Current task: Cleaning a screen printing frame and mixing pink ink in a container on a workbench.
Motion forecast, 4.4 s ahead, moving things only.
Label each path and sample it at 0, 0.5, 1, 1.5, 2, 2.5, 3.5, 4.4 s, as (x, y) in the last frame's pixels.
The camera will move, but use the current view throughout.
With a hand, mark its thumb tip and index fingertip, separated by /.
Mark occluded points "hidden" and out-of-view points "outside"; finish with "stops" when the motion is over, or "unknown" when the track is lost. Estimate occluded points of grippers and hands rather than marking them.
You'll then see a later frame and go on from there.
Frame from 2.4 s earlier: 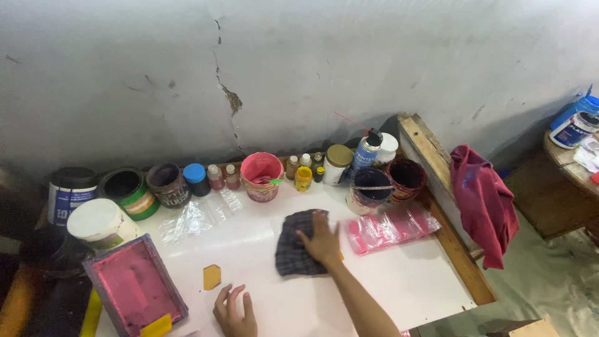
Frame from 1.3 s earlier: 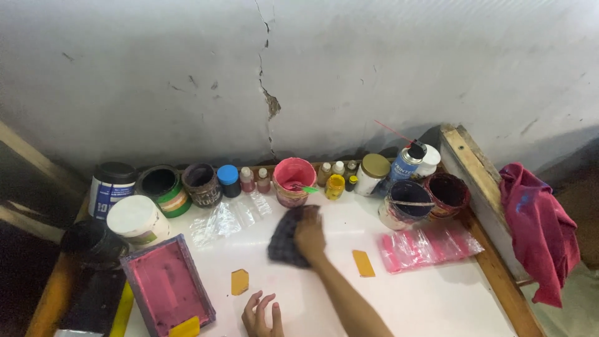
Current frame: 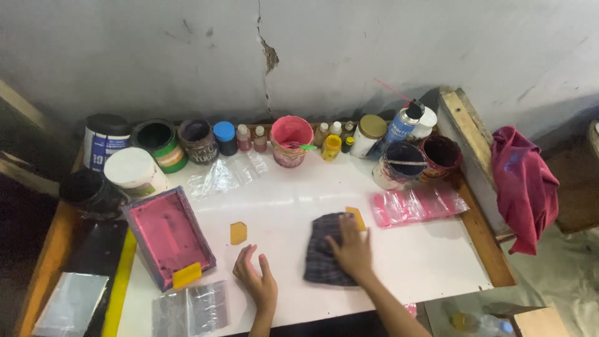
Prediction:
dark plaid cloth: (333, 249) (258, 246) (293, 280) (260, 235) (324, 230) (330, 212) (256, 236) (262, 243)
left hand: (260, 257)/(254, 248) (259, 257)/(256, 249) (264, 255)/(263, 247) (261, 256)/(255, 247) (272, 253)/(269, 244) (275, 254)/(275, 246) (262, 256)/(270, 251) (274, 254)/(280, 267)
right hand: (328, 238)/(342, 215) (253, 240)/(248, 221) (284, 270)/(276, 249) (252, 230)/(252, 207) (325, 219)/(333, 198) (331, 200)/(347, 184) (252, 233)/(256, 206) (255, 251)/(254, 218)

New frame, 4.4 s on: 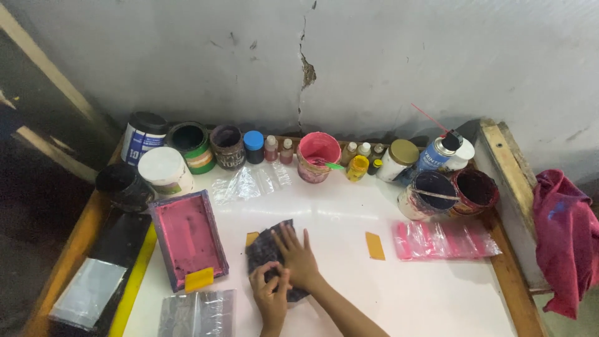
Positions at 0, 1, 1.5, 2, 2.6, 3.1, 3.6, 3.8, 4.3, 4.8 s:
dark plaid cloth: (276, 257) (264, 250) (312, 228) (306, 289) (343, 294) (313, 238) (346, 304) (348, 261) (351, 214) (345, 296)
left hand: (286, 271)/(291, 285) (279, 270)/(277, 264) (280, 271)/(279, 264) (277, 271)/(276, 265) (276, 273)/(276, 266) (276, 272)/(277, 265) (292, 274)/(291, 272) (296, 277)/(290, 284) (280, 272)/(282, 266) (288, 272)/(290, 268)
right hand: (268, 264)/(271, 231) (264, 254)/(257, 223) (312, 217)/(329, 199) (308, 280)/(310, 256) (312, 279)/(331, 258) (287, 230)/(290, 212) (313, 312)/(311, 287) (319, 259)/(318, 237) (337, 202)/(346, 187) (324, 297)/(325, 266)

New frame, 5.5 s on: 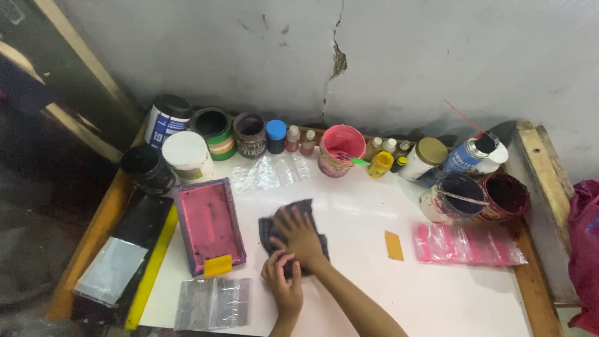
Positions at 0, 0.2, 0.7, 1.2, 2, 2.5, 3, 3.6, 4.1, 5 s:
dark plaid cloth: (292, 239) (285, 246) (285, 248) (382, 304) (433, 319) (361, 277) (364, 206) (377, 207) (313, 231) (283, 236)
left hand: (295, 264)/(292, 257) (295, 264)/(293, 257) (291, 266)/(285, 257) (332, 296)/(321, 268) (327, 294)/(323, 271) stops
right hand: (271, 240)/(271, 215) (278, 261)/(261, 241) (276, 261)/(264, 241) (367, 288)/(380, 266) (423, 297)/(453, 293) (340, 267)/(350, 241) (352, 188)/(381, 181) (363, 189)/(391, 181) (294, 222)/(315, 200) (267, 240)/(254, 228)

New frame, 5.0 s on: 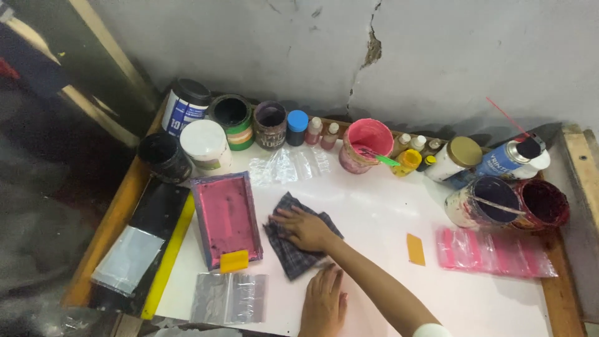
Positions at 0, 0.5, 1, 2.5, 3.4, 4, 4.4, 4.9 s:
dark plaid cloth: (299, 234) (320, 233) (354, 279) (380, 312) (386, 326) (510, 320) (487, 331) (504, 328)
left hand: (344, 295)/(342, 272) (344, 294)/(339, 269) (338, 299)/(336, 271) (329, 288)/(324, 268) (335, 290)/(329, 271) (334, 292)/(329, 272) (342, 287)/(336, 261) (353, 257)/(339, 227)
right hand: (283, 237)/(269, 224) (301, 230)/(300, 215) (337, 261)/(346, 242) (355, 298)/(360, 277) (356, 311)/(373, 282) (502, 293)/(507, 293) (468, 309)/(479, 290) (404, 271)/(419, 255)

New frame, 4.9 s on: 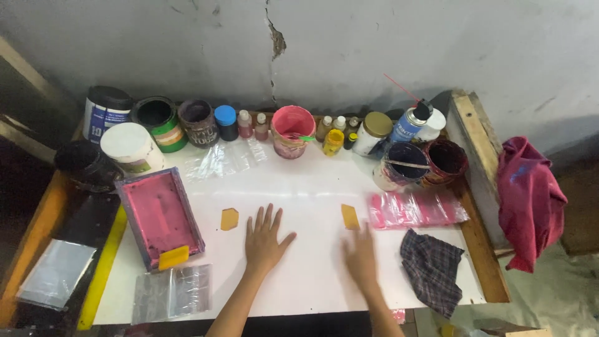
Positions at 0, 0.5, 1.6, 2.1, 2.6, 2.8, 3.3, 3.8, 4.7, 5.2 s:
pink ink container: (293, 130) (293, 130) (290, 228) (298, 245) (301, 246) (298, 247) (299, 250) (293, 247) (296, 247) (300, 247)
green-handled spatula: (301, 138) (301, 138) (298, 254) (309, 283) (307, 279) (296, 286) (322, 272) (319, 270) (304, 289) (306, 296)
left hand: (294, 233)/(280, 209) (306, 166)/(269, 148) (312, 248)/(273, 210) (316, 271)/(278, 228) (311, 267)/(286, 236) (305, 257)/(282, 233) (316, 271)/(285, 238) (310, 267)/(277, 232) (311, 267)/(273, 237) (310, 263)/(281, 240)
right hand: (344, 239)/(356, 222) (302, 208)/(314, 191) (285, 276)/(326, 242) (295, 283)/(296, 277) (293, 286)/(297, 277) (286, 299)/(287, 286) (317, 281)/(318, 266) (314, 282)/(314, 264) (301, 298)/(299, 280) (301, 296)/(298, 283)

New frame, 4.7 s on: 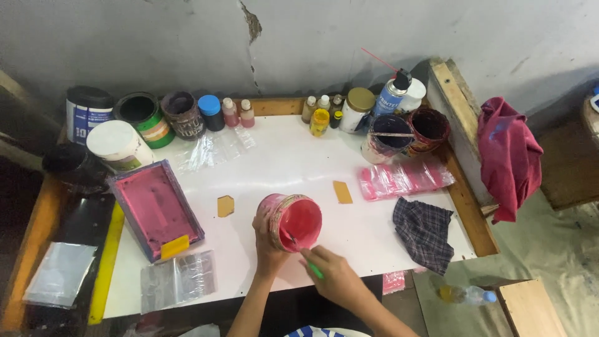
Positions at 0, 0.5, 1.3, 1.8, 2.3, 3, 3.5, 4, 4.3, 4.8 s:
pink ink container: (292, 221) (295, 221) (280, 215) (295, 226) (293, 237) (290, 230) (291, 235) (293, 232) (289, 231) (294, 230)
green-handled spatula: (301, 253) (305, 258) (314, 225) (326, 214) (293, 210) (304, 214) (290, 246) (310, 239) (306, 255) (302, 265)
left hand: (308, 239)/(268, 213) (307, 236)/(276, 215) (301, 232)/(259, 203) (314, 246)/(277, 212) (312, 259)/(281, 215) (312, 252)/(275, 214) (308, 264)/(289, 230) (308, 249)/(276, 220) (303, 249)/(271, 223) (306, 244)/(277, 225)
right hand: (301, 266)/(297, 249) (300, 264)/(296, 252) (341, 228)/(327, 224) (324, 208)/(323, 207) (289, 210)/(287, 209) (300, 214)/(297, 210) (291, 249)/(280, 246) (327, 250)/(306, 247) (321, 271)/(304, 266) (302, 279)/(297, 265)

